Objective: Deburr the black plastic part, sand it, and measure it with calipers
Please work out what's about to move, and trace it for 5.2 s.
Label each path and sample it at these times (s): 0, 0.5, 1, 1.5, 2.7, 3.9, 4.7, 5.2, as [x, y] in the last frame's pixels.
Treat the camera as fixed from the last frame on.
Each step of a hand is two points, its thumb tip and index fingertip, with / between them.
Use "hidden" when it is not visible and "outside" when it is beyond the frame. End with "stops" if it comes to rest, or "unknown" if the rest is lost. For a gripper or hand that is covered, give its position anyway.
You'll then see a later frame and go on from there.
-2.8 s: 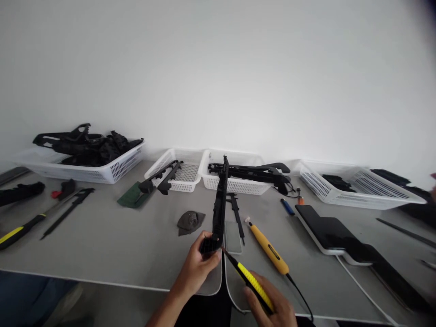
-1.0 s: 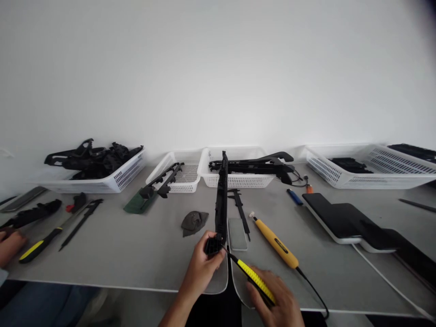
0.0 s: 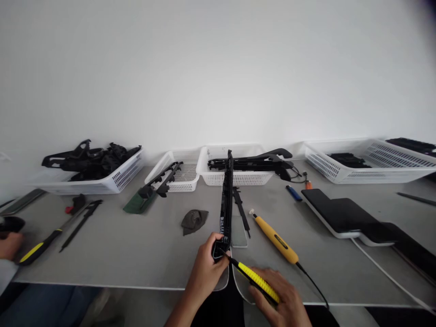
yellow and black utility knife: [251, 274] [249, 273] [250, 274] [252, 261] [251, 264] [248, 261] [246, 257] [248, 258]
left hand: [229, 252]/[227, 244] [227, 250]/[223, 243] [226, 247]/[221, 244] [226, 249]/[222, 244] [221, 243]/[218, 247] [214, 238]/[218, 226] [223, 244]/[222, 224] [221, 245]/[220, 224]
right hand: [247, 285]/[244, 271] [248, 289]/[244, 273] [249, 286]/[245, 271] [250, 272]/[246, 260] [249, 276]/[246, 263] [248, 272]/[244, 260] [245, 270]/[243, 257] [249, 271]/[245, 259]

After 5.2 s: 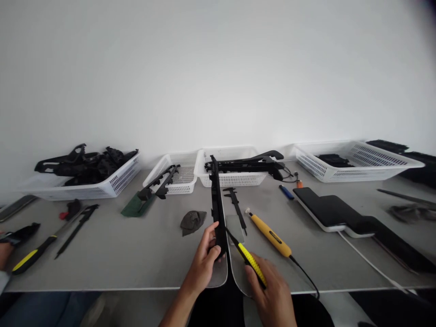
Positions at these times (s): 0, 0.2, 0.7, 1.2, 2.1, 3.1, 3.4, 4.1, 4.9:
long black plastic part: [218, 210] [218, 210] [218, 214] [218, 221] [223, 218] [230, 221] [227, 223] [221, 231] [219, 231]
yellow and black utility knife: [247, 254] [246, 255] [240, 236] [246, 240] [246, 242] [246, 237] [248, 235] [247, 245] [245, 242]
left hand: [221, 243]/[218, 224] [221, 245]/[219, 228] [217, 239]/[213, 220] [224, 244]/[221, 227] [224, 254]/[224, 233] [226, 259]/[229, 237] [224, 262]/[228, 237] [225, 248]/[224, 244] [222, 246]/[225, 243]
right hand: [247, 266]/[244, 256] [247, 267]/[243, 256] [246, 244]/[240, 232] [247, 245]/[244, 244] [231, 234]/[249, 249] [229, 232]/[248, 241] [233, 233]/[249, 244] [231, 238]/[248, 249] [229, 237]/[245, 250]

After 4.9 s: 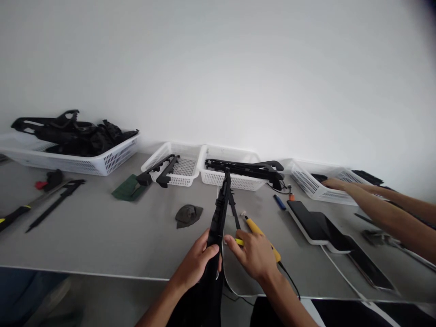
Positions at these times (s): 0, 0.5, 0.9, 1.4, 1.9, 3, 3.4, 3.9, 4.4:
long black plastic part: [217, 228] [217, 230] [215, 234] [212, 234] [212, 234] [217, 239] stops
left hand: [220, 244]/[221, 241] [221, 244]/[221, 242] [213, 237]/[218, 231] [213, 234]/[211, 223] [215, 237]/[216, 225] [222, 240]/[220, 250] [220, 239]/[220, 248] [220, 240]/[221, 247] [220, 239]/[223, 245]
right hand: [225, 236]/[238, 250] [225, 236]/[238, 252] [226, 233]/[232, 252] [221, 233]/[226, 252] [223, 233]/[229, 254] [226, 236]/[239, 254] [225, 238]/[237, 256] [226, 238]/[239, 255] [229, 237]/[241, 253]

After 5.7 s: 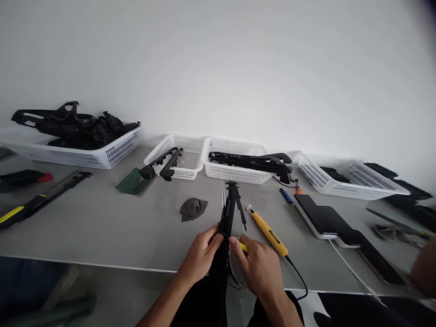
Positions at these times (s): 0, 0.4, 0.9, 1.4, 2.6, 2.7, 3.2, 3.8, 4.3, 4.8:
long black plastic part: [222, 239] [226, 242] [226, 240] [225, 244] [223, 248] stops
yellow and black utility knife: [243, 247] [249, 241] [252, 244] [252, 247] [256, 235] [258, 234] [256, 234] [256, 242] [263, 239] [262, 235]
left hand: [225, 232]/[232, 229] [231, 237]/[235, 234] [232, 242]/[232, 233] [230, 238]/[230, 231] [231, 238]/[227, 243] stops
right hand: [231, 238]/[241, 255] [236, 233]/[247, 250] [240, 234]/[250, 253] [242, 237]/[251, 254] [244, 225]/[254, 244] [245, 224]/[253, 244] [245, 222]/[252, 239] [244, 230]/[252, 248] [251, 227]/[256, 246] [250, 223]/[253, 243]

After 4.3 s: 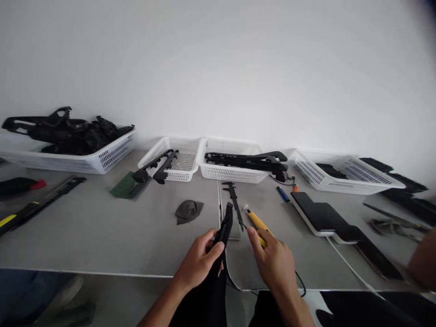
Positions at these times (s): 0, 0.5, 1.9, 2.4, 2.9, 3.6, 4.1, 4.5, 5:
long black plastic part: [219, 252] [218, 251] [219, 252] [221, 250] [224, 244] [226, 244] [222, 241] stops
yellow and black utility knife: [260, 239] [258, 236] [256, 229] [257, 239] [261, 232] [256, 245] [251, 250] [249, 248] [245, 253]
left hand: [227, 241]/[225, 247] [227, 241]/[225, 247] [227, 243]/[224, 247] [228, 246]/[228, 244] [231, 247]/[235, 248] [230, 247]/[235, 243] [227, 241]/[230, 242] [226, 239]/[227, 240] [224, 240]/[226, 230]
right hand: [247, 228]/[253, 247] [246, 224]/[250, 243] [243, 219]/[252, 238] [242, 230]/[252, 244] [246, 224]/[253, 238] [238, 233]/[254, 260] [236, 236]/[244, 257] [234, 234]/[241, 255] [231, 237]/[235, 260]

